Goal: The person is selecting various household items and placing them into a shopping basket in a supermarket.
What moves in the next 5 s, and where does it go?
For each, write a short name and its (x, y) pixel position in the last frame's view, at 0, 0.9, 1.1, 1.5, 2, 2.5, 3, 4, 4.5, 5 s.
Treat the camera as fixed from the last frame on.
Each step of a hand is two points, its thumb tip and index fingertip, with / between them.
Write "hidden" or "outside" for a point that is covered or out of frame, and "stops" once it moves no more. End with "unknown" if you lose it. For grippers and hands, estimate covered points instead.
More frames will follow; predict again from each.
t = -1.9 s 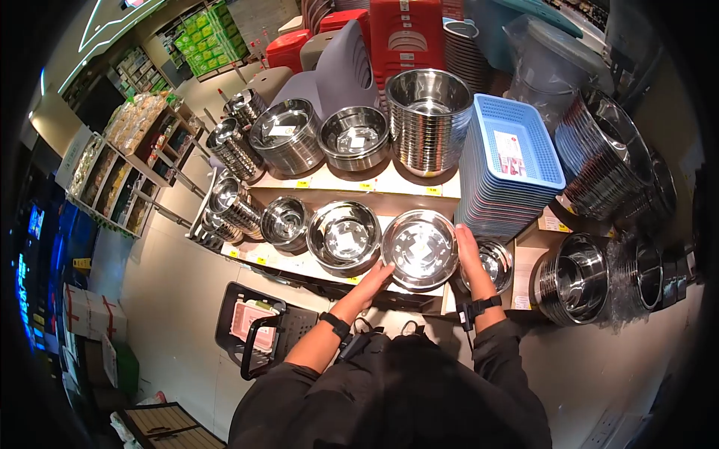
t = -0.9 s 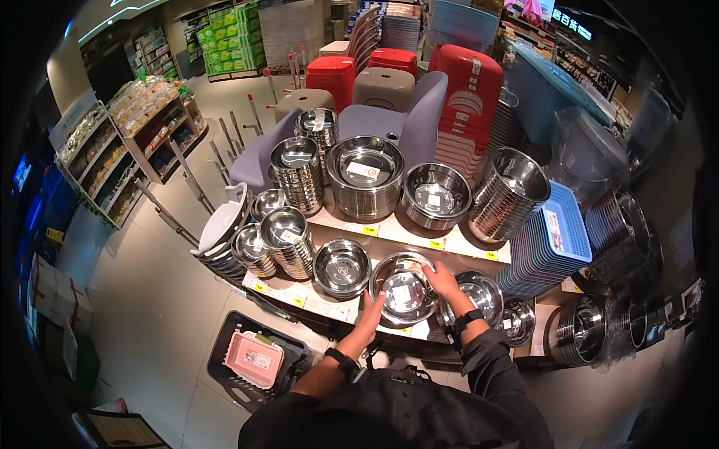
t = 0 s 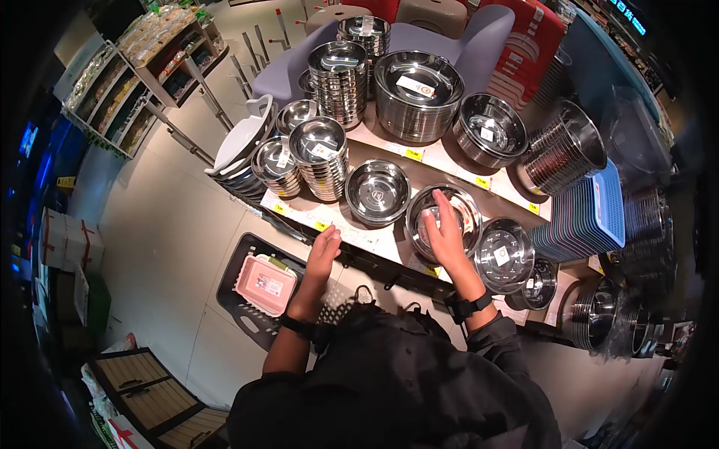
black wheeled shopping basket: (275, 290) (275, 290) (275, 290) (275, 290) (275, 290) (275, 290) (272, 292) (261, 279) (240, 268) (227, 255)
left hand: (334, 234)/(336, 225) (366, 87)/(360, 85) (379, 79)/(372, 83) (384, 75)/(369, 80) (386, 75)/(370, 81) (334, 202)/(337, 184) (313, 331)/(290, 315) (261, 321)/(255, 319) (232, 299)/(226, 300) (210, 280)/(207, 283)
right hand: (427, 211)/(437, 190) (466, 67)/(480, 64) (447, 62)/(463, 65) (447, 62)/(454, 70) (450, 59)/(455, 70) (421, 181)/(429, 149) (336, 321)/(324, 291) (272, 298)/(263, 287) (241, 276)/(233, 265) (220, 255)/(212, 248)

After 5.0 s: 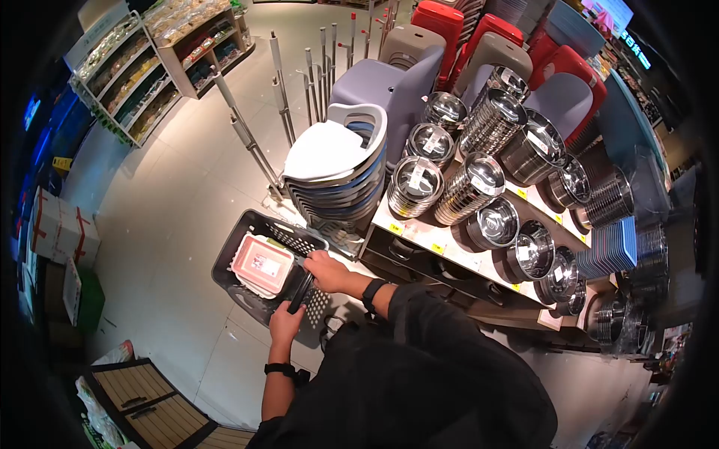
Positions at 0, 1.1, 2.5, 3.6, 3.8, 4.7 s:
black wheeled shopping basket: (270, 269) (219, 233) (198, 185) (203, 155) (208, 147) (233, 128)
left hand: (304, 304)/(294, 307) (238, 266)/(233, 265) (182, 213)/(180, 209) (168, 167)/(169, 163) (170, 157)/(172, 154) (190, 123)/(194, 121)
right hand: (318, 275)/(308, 267) (254, 240)/(248, 231) (200, 196)/(200, 188) (185, 164)/(187, 157) (185, 153)/(187, 146) (202, 123)/(206, 118)

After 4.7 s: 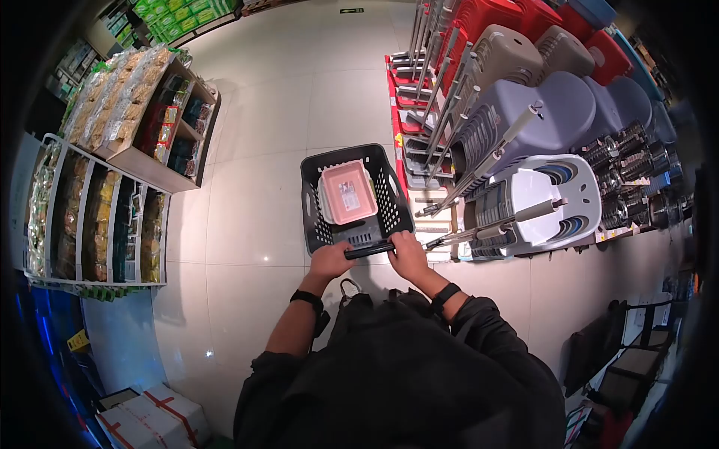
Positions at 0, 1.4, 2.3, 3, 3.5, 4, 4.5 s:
black wheeled shopping basket: (355, 200) (350, 164) stops
flat mop with gray grip: (485, 227) (485, 227) (501, 219) (499, 232) stops
flat mop with gray grip: (483, 166) (483, 166) (483, 166) (483, 166) (495, 152) (492, 156) (496, 163)
left hand: (352, 258)/(348, 247) (347, 185)/(341, 179) (529, 219)/(522, 209) (518, 168)/(514, 145) (513, 143)/(504, 139) (510, 148)/(502, 142) (364, 161)/(351, 161)
right hand: (390, 248)/(392, 239) (383, 180)/(388, 163) (493, 223)/(498, 219) (475, 245)/(477, 248) (483, 159)/(499, 161) (483, 160)/(490, 166) (406, 180)/(415, 157)

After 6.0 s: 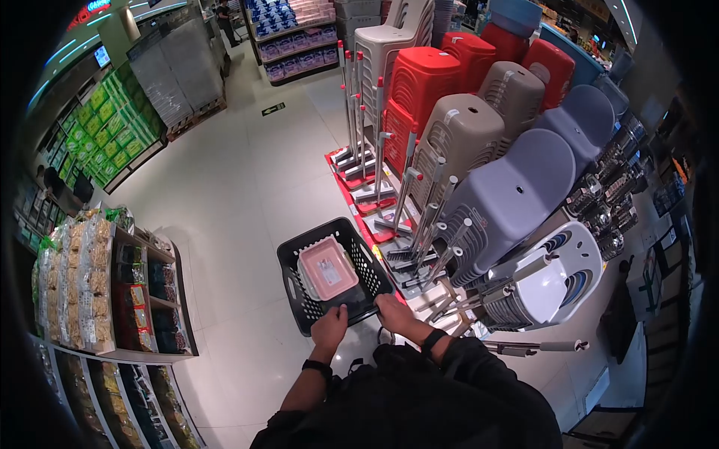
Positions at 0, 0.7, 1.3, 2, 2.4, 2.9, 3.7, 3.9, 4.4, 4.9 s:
black wheeled shopping basket: (333, 275) (319, 251) (314, 238) stops
gray broom with white-tipped handle: (438, 267) (438, 267) (438, 267) (445, 251) (441, 253) (443, 255) stops
gray broom with white-tipped handle: (447, 249) (447, 249) (447, 249) (447, 249) (447, 249) (447, 249) (439, 214) stops
left hand: (343, 304)/(338, 313) (327, 265)/(323, 275) (341, 239)/(339, 233) (466, 240)/(455, 219) (464, 236)/(454, 224) (475, 232)/(467, 240) (461, 191)/(452, 180) (462, 191)/(451, 192) (456, 200)/(443, 183) (331, 273)/(315, 255)
right hand: (381, 310)/(378, 302) (361, 270)/(358, 261) (396, 281)/(412, 266) (451, 257)/(464, 246) (452, 256)/(462, 248) (449, 252)/(457, 253) (436, 228)/(451, 218) (435, 229)/(446, 225) (435, 230)/(446, 232) (363, 249)/(361, 230)

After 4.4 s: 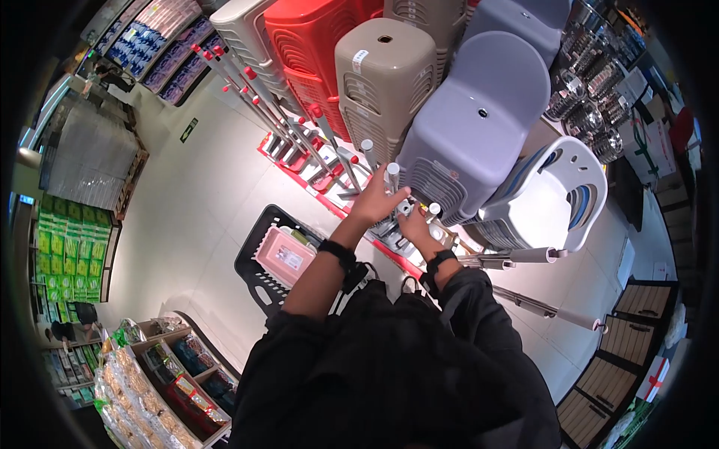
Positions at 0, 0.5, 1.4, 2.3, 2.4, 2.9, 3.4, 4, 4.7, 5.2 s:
black wheeled shopping basket: (283, 258) (283, 258) (270, 251) (245, 224) (243, 221) stops
left hand: (408, 186)/(384, 163) (313, 319)/(289, 304) (280, 298)/(274, 291) (239, 265)/(235, 258) (237, 262)/(233, 255) (230, 214)/(228, 199) (324, 132)/(317, 121) (345, 120)/(341, 128) (252, 216)/(242, 206) (239, 256)/(235, 253)
right hand: (400, 210)/(413, 203) (330, 283)/(317, 263) (304, 269)/(296, 259) (260, 239)/(255, 231) (259, 237)/(254, 229) (293, 202)/(301, 180) (346, 162)/(357, 146) (351, 160)/(358, 158) (288, 199)/(289, 177) (253, 240)/(248, 230)

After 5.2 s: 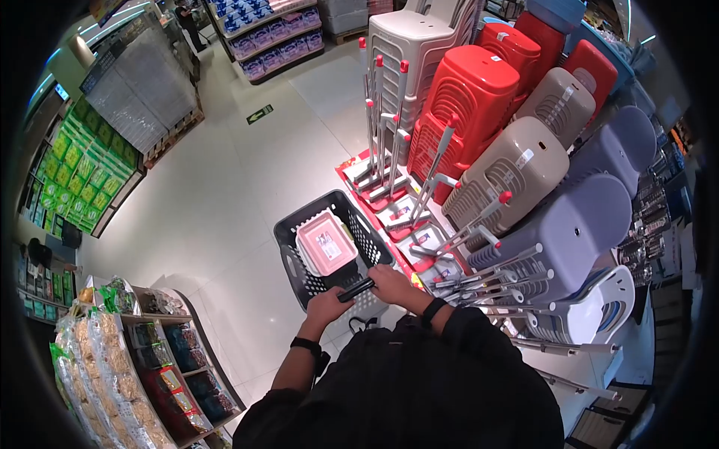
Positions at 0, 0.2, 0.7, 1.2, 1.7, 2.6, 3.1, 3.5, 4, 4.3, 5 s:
black wheeled shopping basket: (331, 247) (330, 248) (326, 241) (322, 221) (312, 199) (319, 186) (319, 186) (319, 186) (319, 186) (312, 186) (296, 173)
left hand: (355, 300)/(342, 291) (356, 299)/(344, 291) (345, 286)/(335, 279) (326, 263)/(317, 257) (317, 229)/(312, 224) (425, 158)/(416, 147) (458, 153)/(449, 161) (452, 163)/(442, 160) (347, 186)/(337, 185) (319, 218)/(307, 213) (304, 191)/(299, 191)
right hand: (374, 286)/(371, 274) (375, 282)/(374, 274) (366, 272)/(366, 263) (351, 251)/(352, 240) (341, 217)/(341, 207) (450, 172)/(460, 162) (447, 187)/(453, 186) (449, 188)/(455, 185) (396, 197)/(400, 182) (347, 205)/(340, 182) (326, 180)/(327, 173)

